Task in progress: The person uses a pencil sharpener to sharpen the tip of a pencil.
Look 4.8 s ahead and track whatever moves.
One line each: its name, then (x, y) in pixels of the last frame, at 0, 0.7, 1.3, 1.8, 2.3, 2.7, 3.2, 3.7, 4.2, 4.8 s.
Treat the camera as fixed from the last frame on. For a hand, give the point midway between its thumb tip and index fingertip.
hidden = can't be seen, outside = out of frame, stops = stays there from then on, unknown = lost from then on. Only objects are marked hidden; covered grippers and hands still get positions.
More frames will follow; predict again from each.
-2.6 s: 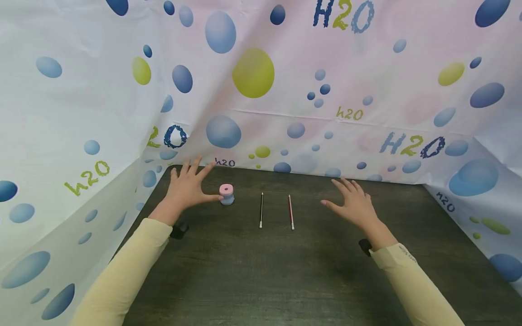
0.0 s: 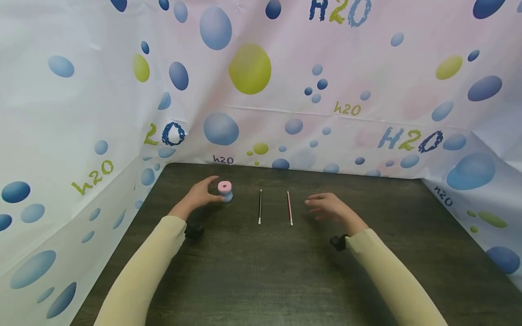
right hand: (307, 201) (297, 203) (292, 203) (291, 206) (288, 210) (289, 212) (289, 210) (291, 208) (291, 208) (293, 204)

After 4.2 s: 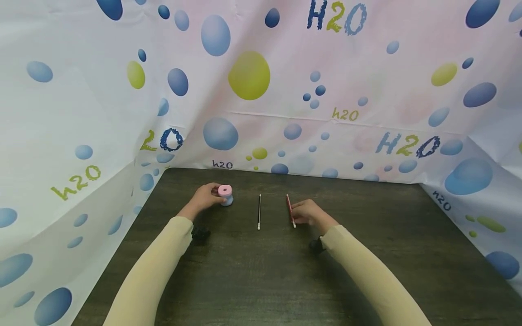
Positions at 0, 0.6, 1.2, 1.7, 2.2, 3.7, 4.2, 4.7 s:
pink and blue pencil sharpener: (226, 195) (225, 193) (226, 189) (225, 186) (225, 187) (233, 203) (243, 206) (249, 208)
red pencil: (291, 211) (293, 207) (296, 200) (299, 196) (304, 196) (301, 211) (297, 215) (292, 219)
left hand: (222, 194) (221, 192) (223, 188) (222, 186) (221, 186) (232, 202) (242, 206) (248, 207)
right hand: (290, 211) (292, 207) (295, 200) (299, 196) (304, 195) (304, 212) (299, 217) (294, 222)

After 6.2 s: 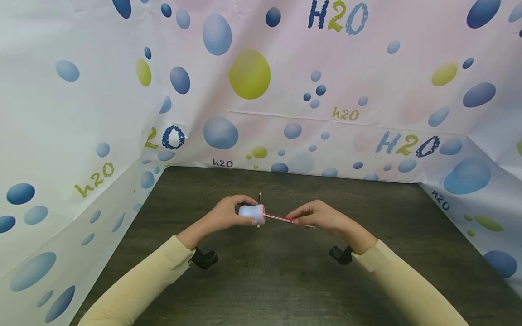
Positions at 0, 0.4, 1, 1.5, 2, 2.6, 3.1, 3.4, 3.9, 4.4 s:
right hand: (290, 221) (288, 221) (285, 220) (285, 220) (280, 222) (282, 218) stops

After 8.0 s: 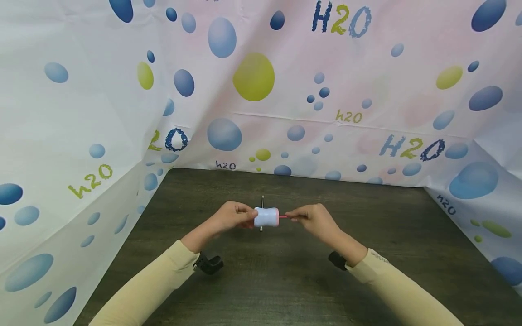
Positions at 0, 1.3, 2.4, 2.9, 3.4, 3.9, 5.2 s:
left hand: (256, 216) (254, 213) (262, 208) (257, 213) (260, 221) (259, 205) (261, 218)

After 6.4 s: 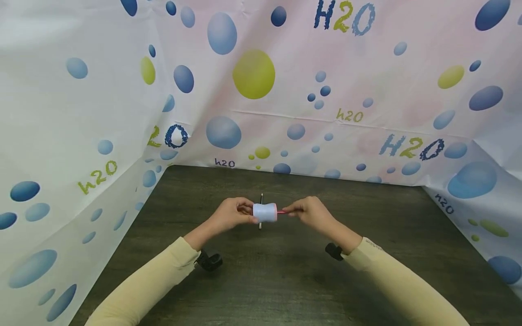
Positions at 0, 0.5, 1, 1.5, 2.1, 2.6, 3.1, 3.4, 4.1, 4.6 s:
left hand: (256, 215) (256, 214) (255, 205) (257, 212) (262, 209) (256, 211) (258, 212) (258, 211) (254, 209) (259, 211)

